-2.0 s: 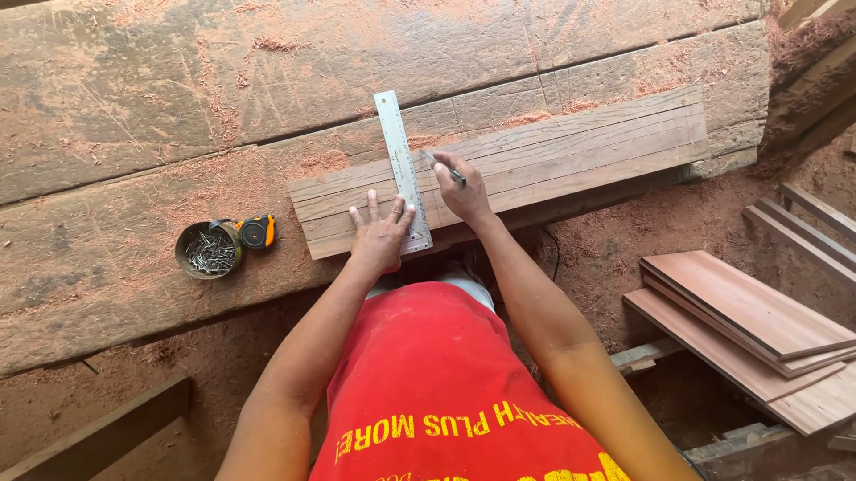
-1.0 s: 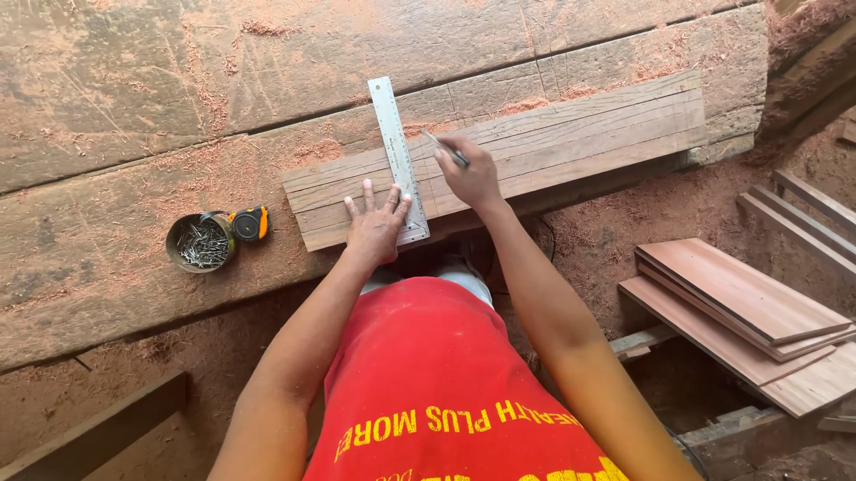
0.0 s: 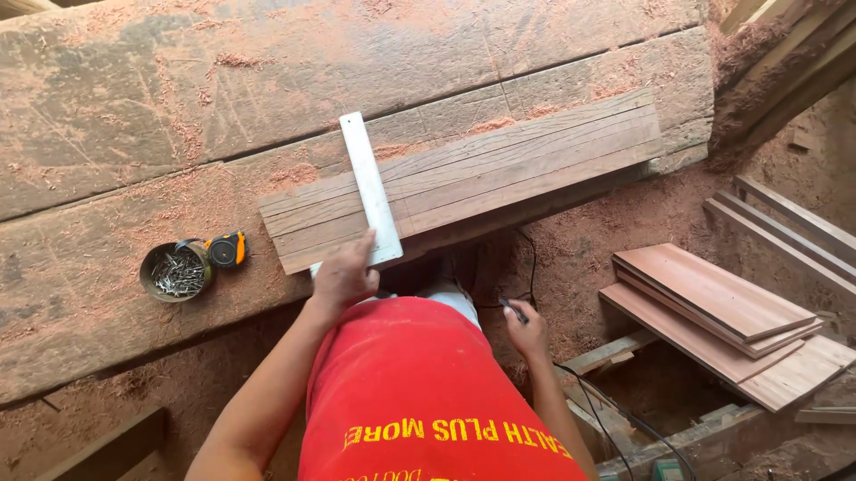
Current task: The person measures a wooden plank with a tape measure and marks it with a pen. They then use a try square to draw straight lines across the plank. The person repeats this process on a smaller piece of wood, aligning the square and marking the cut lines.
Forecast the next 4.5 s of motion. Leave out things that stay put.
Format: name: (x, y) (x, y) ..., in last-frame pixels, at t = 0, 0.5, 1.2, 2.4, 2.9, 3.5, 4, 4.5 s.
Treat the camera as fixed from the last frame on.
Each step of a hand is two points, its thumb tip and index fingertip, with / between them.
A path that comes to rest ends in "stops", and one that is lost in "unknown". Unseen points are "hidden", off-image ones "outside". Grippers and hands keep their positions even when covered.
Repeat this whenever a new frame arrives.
metal try square: (372, 198) (263, 49) (222, 56) stops
silver pen: (515, 311) (517, 361) (500, 328) (518, 205) (529, 206) (532, 272) (491, 292) (498, 297)
wide plank of bunched wooden strips: (464, 179) (464, 179) (464, 179) (483, 176) (496, 180) (449, 173) (438, 136) (438, 136)
left hand: (374, 267)/(368, 229) (309, 120)/(294, 93) (362, 245)/(354, 179) (411, 238)/(415, 161) (434, 243)/(435, 172) (420, 238)/(432, 170) (376, 274)/(371, 273) (223, 326)/(218, 325)
right hand: (507, 307)/(511, 299) (508, 353)/(510, 349) (501, 321)/(500, 313) (487, 200)/(510, 193) (503, 196)/(522, 193) (511, 268)/(518, 262) (485, 287)/(482, 289) (494, 291)/(492, 289)

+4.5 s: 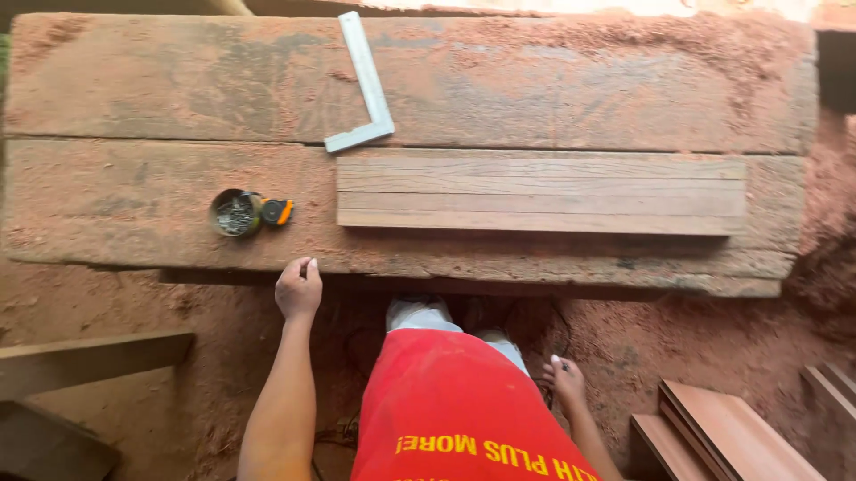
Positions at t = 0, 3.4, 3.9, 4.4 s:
silver pen: (556, 365) outside outside hidden
right hand: (553, 355)/(552, 355) outside outside outside

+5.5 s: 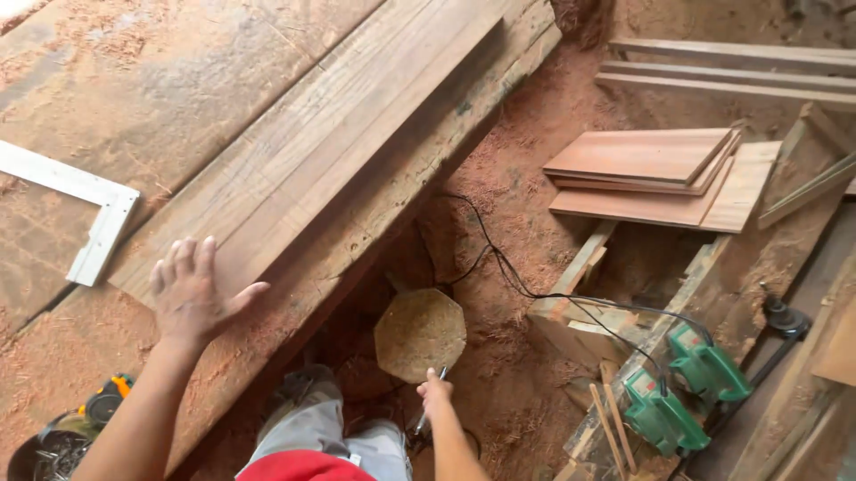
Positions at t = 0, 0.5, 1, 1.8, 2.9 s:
silver pen: (431, 401) (561, 423) hidden hidden outside
wide plank of bunched wooden strips: (314, 144) (293, 160) (270, 156) (256, 199) (252, 135)
small octagonal wooden stool: (420, 335) (392, 346) hidden hidden hidden
left hand: (261, 291)/(205, 240) (274, 278)/(225, 207) (277, 263)/(209, 199) (313, 174)/(214, 135) (291, 153)/(183, 111)
right hand: (431, 365)/(428, 378) (551, 414)/(548, 425) unknown

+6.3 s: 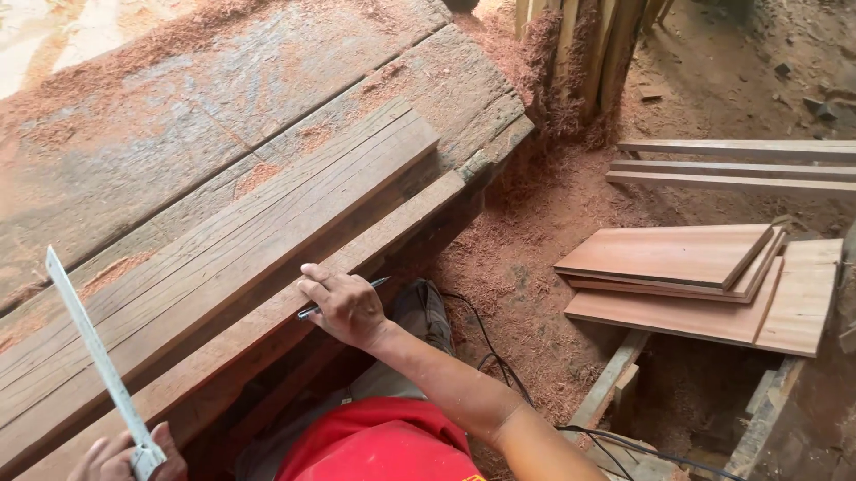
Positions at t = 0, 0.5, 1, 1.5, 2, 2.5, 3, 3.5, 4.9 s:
metal try square: (107, 371) outside (61, 375) (84, 337) stops
silver pen: (342, 297) (357, 263) (390, 225) (385, 305) (318, 335) (262, 324) (218, 336) (224, 332) (210, 334)
narrow wooden strip: (247, 329) (263, 303) (323, 246) (306, 255) stops
left hand: (161, 427)/(138, 450) outside (167, 439)/(164, 412) (162, 415)/(175, 380) (165, 415)/(179, 380) stops
right hand: (311, 316)/(304, 283) (318, 270)/(317, 254) (376, 227)/(374, 207) (361, 295)/(360, 284) (285, 328)/(282, 315) (256, 310)/(247, 304) (206, 345)/(201, 331) (218, 338)/(209, 326) (206, 342)/(194, 328)

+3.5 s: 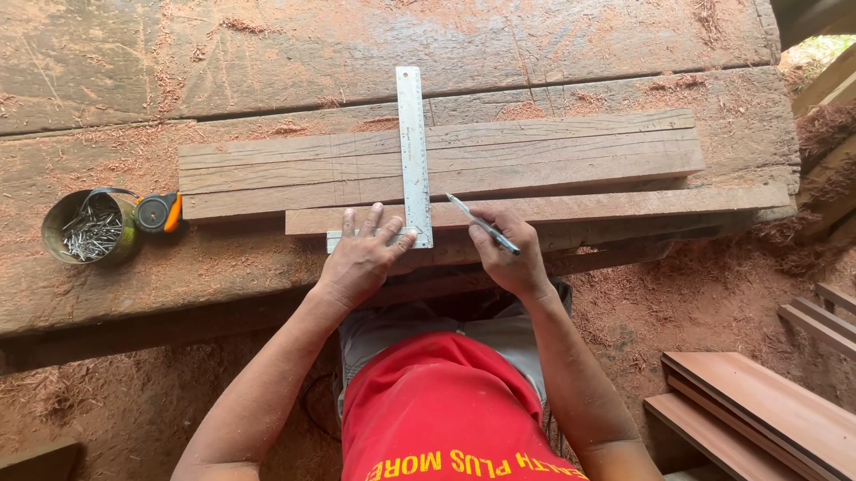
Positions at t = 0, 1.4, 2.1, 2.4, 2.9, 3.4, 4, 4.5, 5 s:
metal try square: (415, 164) (417, 162) (417, 162) (415, 160) (413, 162) (411, 163) (441, 162) stops
silver pen: (483, 223) (474, 218) (515, 216) (569, 195) (564, 200) stops
left hand: (389, 251)/(412, 231) (390, 251)/(414, 230) (388, 248)/(414, 229) (387, 246)/(411, 226) (384, 242)/(408, 227) (383, 246)/(409, 229) (414, 244)/(439, 230) stops
right hand: (477, 224)/(475, 211) (468, 221)/(467, 205) (502, 217)/(504, 199) (547, 200)/(550, 190) (528, 206)/(547, 193) stops

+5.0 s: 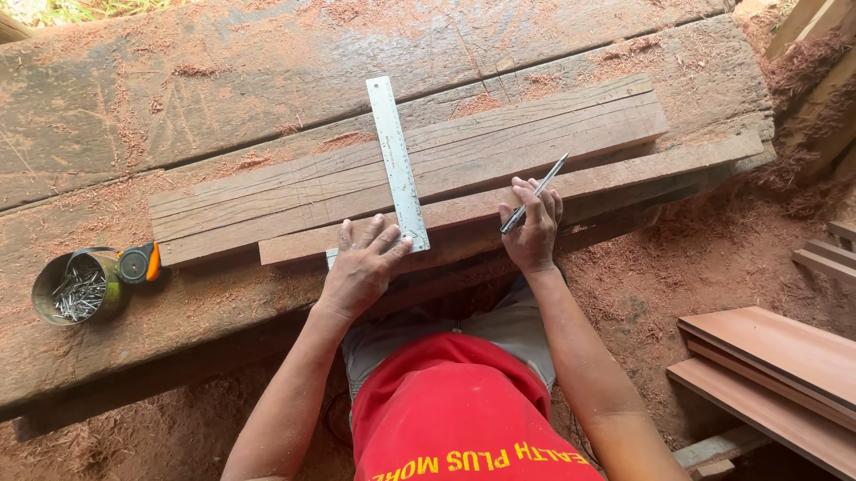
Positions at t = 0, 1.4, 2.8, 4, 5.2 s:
metal try square: (399, 171) (393, 172) (393, 171) (587, 199) (493, 188)
silver pen: (535, 192) (477, 220) (460, 254) (610, 283) (531, 266)
narrow wooden strip: (516, 195) (516, 195) (516, 195) (391, 248) (290, 287)
left hand: (389, 262)/(409, 241) (384, 263)/(404, 242) (384, 263)/(401, 241) (381, 263)/(384, 241) (439, 262)/(430, 232)
right hand: (503, 203)/(517, 188) (468, 225)/(466, 209) (455, 246)/(458, 247) (587, 277)/(577, 268) (513, 264)/(503, 248)

